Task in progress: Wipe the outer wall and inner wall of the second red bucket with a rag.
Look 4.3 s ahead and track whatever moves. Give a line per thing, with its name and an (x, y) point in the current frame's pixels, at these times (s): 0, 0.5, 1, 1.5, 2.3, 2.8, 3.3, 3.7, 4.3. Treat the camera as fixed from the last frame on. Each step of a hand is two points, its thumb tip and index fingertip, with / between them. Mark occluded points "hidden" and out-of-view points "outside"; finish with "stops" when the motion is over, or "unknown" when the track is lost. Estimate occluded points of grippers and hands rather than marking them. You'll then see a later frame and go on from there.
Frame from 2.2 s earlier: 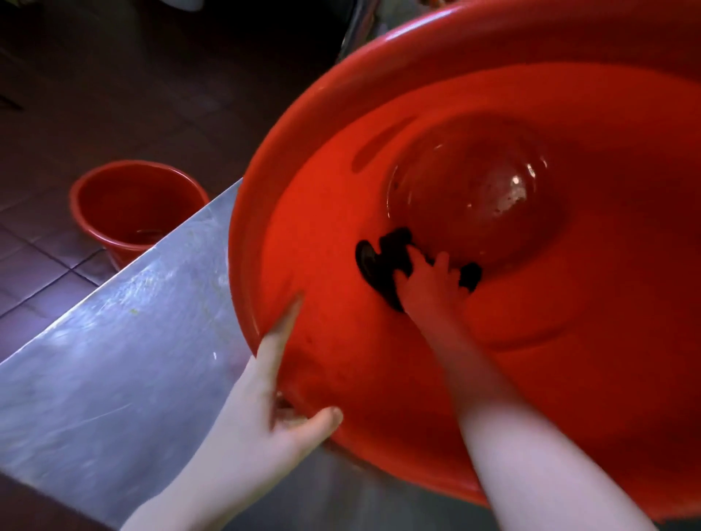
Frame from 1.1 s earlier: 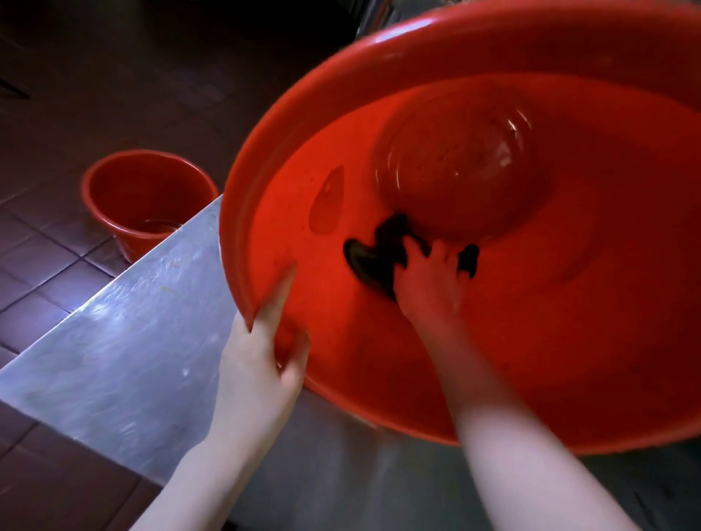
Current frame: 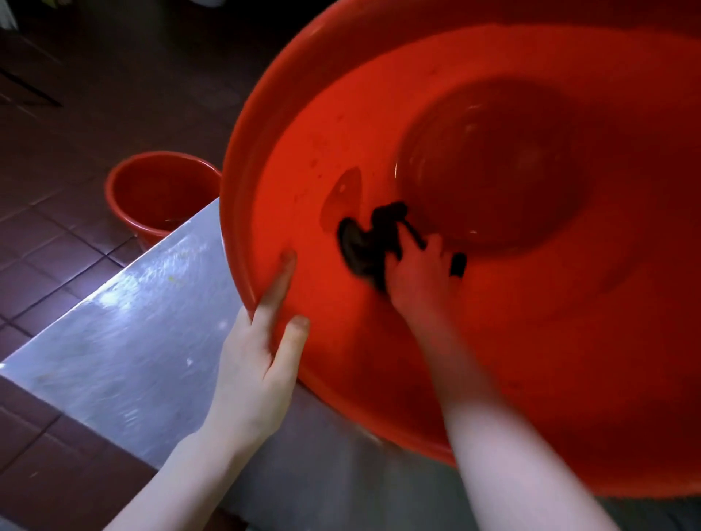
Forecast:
large red bucket with wire handle: (487, 224) (538, 246) (517, 235) (502, 224) (504, 241) (534, 241) (534, 238) (519, 229) (519, 237)
dark gray rag: (389, 249) (447, 269) (370, 347) (361, 320) (417, 234) (476, 267) (404, 338) (390, 293) (380, 303)
left hand: (302, 316)/(293, 253) (280, 254)/(331, 176) (337, 366)/(320, 276) (332, 368)/(320, 275) (340, 371)/(343, 289) (329, 300)/(360, 230) (361, 331)/(363, 269) (371, 335)/(355, 266) (379, 345)/(351, 263)
right hand: (390, 252)/(401, 222) (454, 268)/(448, 242) (369, 383)/(360, 329) (362, 345)/(354, 294) (416, 242)/(424, 214) (478, 278)/(477, 251) (416, 356)/(406, 311) (395, 311)/(393, 268) (380, 334)/(381, 279)

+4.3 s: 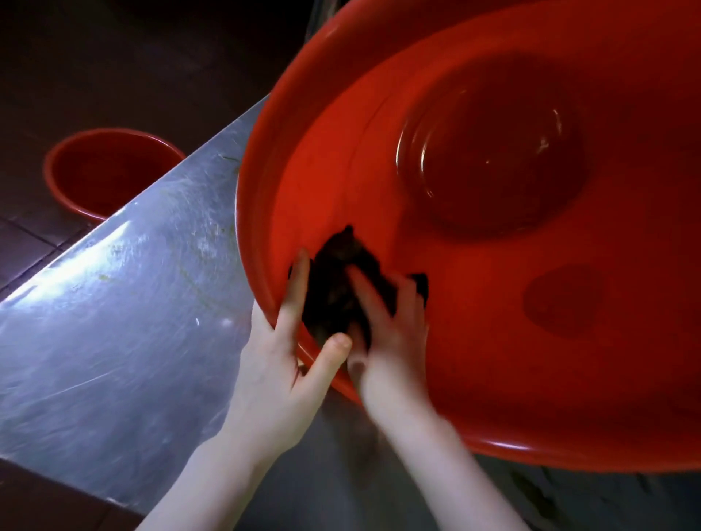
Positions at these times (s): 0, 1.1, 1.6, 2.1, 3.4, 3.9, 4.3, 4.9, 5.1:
large red bucket with wire handle: (493, 214) (542, 176) (556, 191) (591, 164) (531, 193) (543, 221) (480, 194) (490, 198) (491, 205)
dark gray rag: (348, 290) (453, 235) (417, 247) (395, 262) (424, 249) (381, 305) (325, 319) (319, 284) (386, 223)
left hand: (344, 340)/(307, 250) (317, 309)/(338, 207) (330, 324)/(319, 240) (348, 326)/(320, 239) (259, 269)/(294, 143) (311, 315)/(301, 232) (306, 328)/(264, 254) (311, 335)/(262, 252) (321, 368)/(289, 298)
right hand: (350, 323)/(348, 264) (457, 235)/(450, 220) (427, 251)/(424, 227) (412, 264)/(401, 229) (442, 249)/(434, 232) (394, 311)/(388, 269) (336, 352)/(311, 297) (332, 305)/(320, 250) (391, 223)/(392, 202)

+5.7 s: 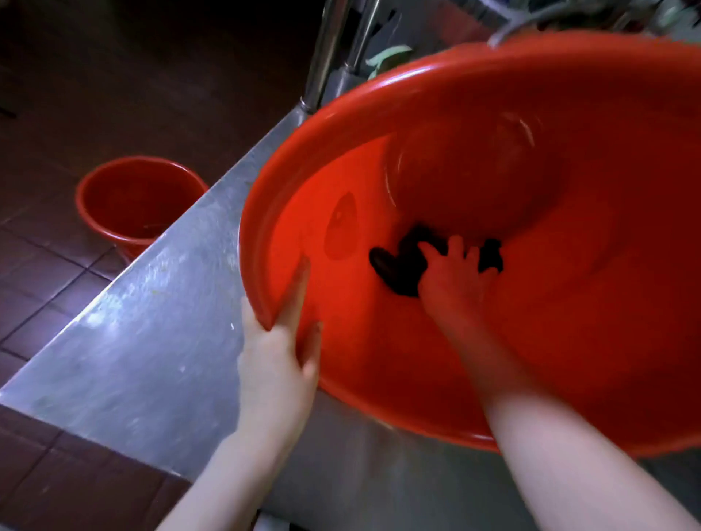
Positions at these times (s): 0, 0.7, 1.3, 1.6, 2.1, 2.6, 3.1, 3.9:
large red bucket with wire handle: (487, 241) (477, 230) (480, 233) (504, 225) (585, 161) (529, 72) outside outside
dark gray rag: (422, 261) (343, 308) (332, 297) (368, 224) (383, 224) (458, 155) (441, 97) (383, 81)
left hand: (320, 318)/(306, 252) (324, 332)/(302, 269) (323, 331)/(279, 266) (302, 327)/(281, 248) (348, 73)/outside outside outside outside
right hand: (431, 273)/(425, 241) (347, 337)/(335, 291) (335, 327)/(325, 273) (372, 235)/(378, 205) (432, 234)/(392, 198) (482, 153)/(488, 118) (451, 96)/(472, 78) (395, 90)/(396, 68)

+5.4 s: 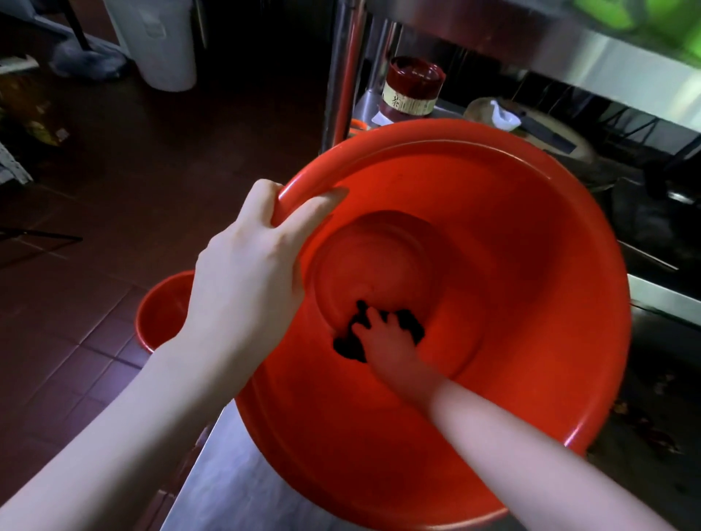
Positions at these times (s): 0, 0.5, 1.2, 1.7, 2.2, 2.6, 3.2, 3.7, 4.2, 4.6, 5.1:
large red bucket with wire handle: (427, 323) (438, 327) (452, 328) (452, 342) (439, 317) (442, 320) (444, 314) (421, 332) (371, 352) (391, 529) outside
dark gray rag: (376, 331) (393, 331) (354, 351) (422, 337) (396, 255) (352, 265) (380, 265) (357, 332) (580, 334) outside outside
left hand: (285, 249)/(336, 186) (297, 262)/(353, 190) (287, 291)/(335, 214) (291, 305)/(329, 228) (274, 303)/(311, 226) (281, 304)/(316, 225) (277, 307)/(317, 228) (265, 297)/(296, 226) (278, 317)/(245, 240) outside/(284, 492) outside
right hand: (365, 335)/(357, 322) (372, 344)/(367, 336) (342, 343)/(358, 341) (414, 335)/(409, 326) (392, 255)/(389, 230) (358, 266)/(344, 249) (392, 265)/(404, 244) (364, 326)/(343, 303) (611, 372)/(627, 279) outside outside

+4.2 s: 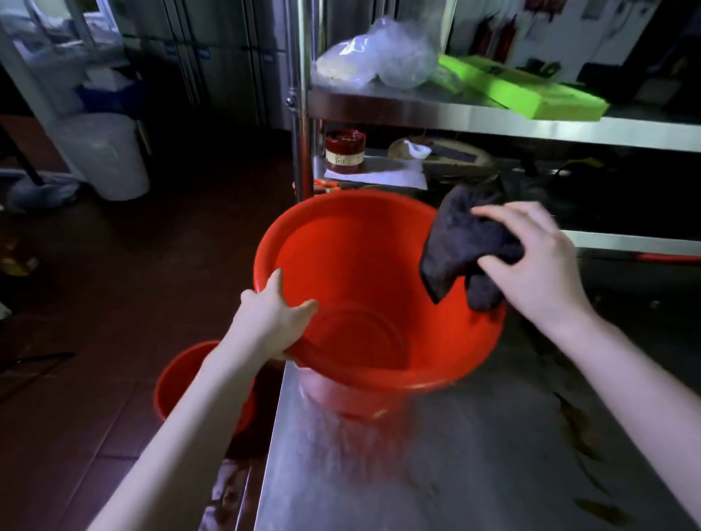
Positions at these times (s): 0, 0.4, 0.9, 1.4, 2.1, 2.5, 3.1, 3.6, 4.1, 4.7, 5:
large red bucket with wire handle: (372, 304) (409, 366) (437, 390) (373, 398) (338, 379) (381, 371) (398, 377) (396, 400) (389, 410) (401, 417) (405, 384)
dark gray rag: (469, 246) (557, 310) (642, 426) (454, 377) (443, 337) (395, 334) (467, 327) (354, 348) (474, 349) (483, 338) (360, 341)
left hand: (312, 297)/(276, 262) (370, 413)/(349, 373) (490, 468)/(503, 389) (322, 353)/(311, 294) (243, 336)/(260, 301) (286, 357)/(296, 322) (300, 387)/(308, 347) (322, 365)/(297, 325) (291, 299)/(278, 275) (292, 360)/(286, 318) (299, 356)/(297, 309)
right hand: (490, 260)/(475, 213) (585, 330)/(584, 275) (651, 434)/(686, 382) (473, 374)/(467, 321) (446, 323)/(448, 312) (392, 333)/(396, 306) (467, 305)/(472, 299) (328, 350)/(334, 319) (472, 329)/(475, 321) (483, 315)/(486, 313) (340, 353)/(339, 317)

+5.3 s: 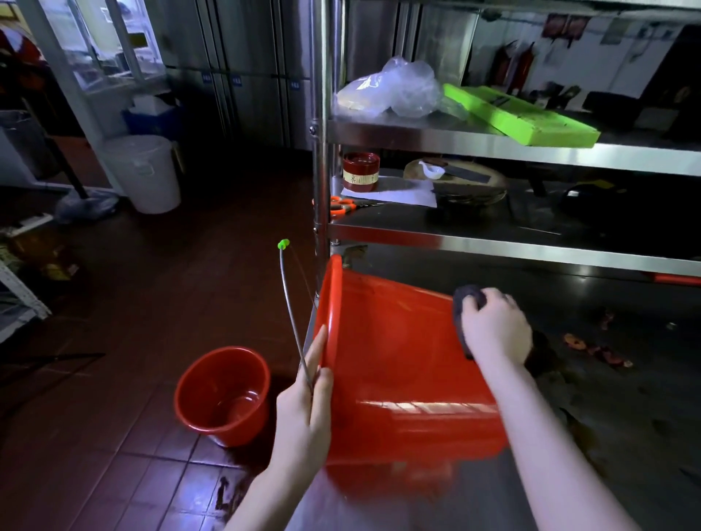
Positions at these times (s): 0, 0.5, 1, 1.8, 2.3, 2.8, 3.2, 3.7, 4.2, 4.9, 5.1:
large red bucket with wire handle: (407, 367) (409, 399) (431, 375) (425, 375) (420, 390) (425, 418) (423, 408) (446, 392) (435, 380) (424, 408) (422, 407)
dark gray rag: (473, 320) (377, 338) (517, 348) (384, 334) (389, 318) (400, 386) (429, 342) (451, 325) (468, 320) (403, 361) (512, 354)
left hand: (322, 370)/(325, 328) (316, 281)/(300, 274) (359, 383)/(356, 299) (327, 400)/(337, 322) (323, 432)/(329, 349) (364, 333)/(353, 277) (339, 377)/(344, 289) (358, 418)/(373, 330) (325, 435)/(348, 358) (355, 284)/(355, 298) (344, 326)/(348, 303)
right hand: (476, 297)/(482, 299) (352, 343)/(354, 317) (520, 332)/(525, 329) (362, 325)/(365, 302) (371, 296)/(372, 290) (389, 395)/(389, 360) (409, 325)/(410, 317) (443, 297)/(446, 295) (460, 290)/(464, 290) (384, 361)/(382, 333) (514, 331)/(519, 335)

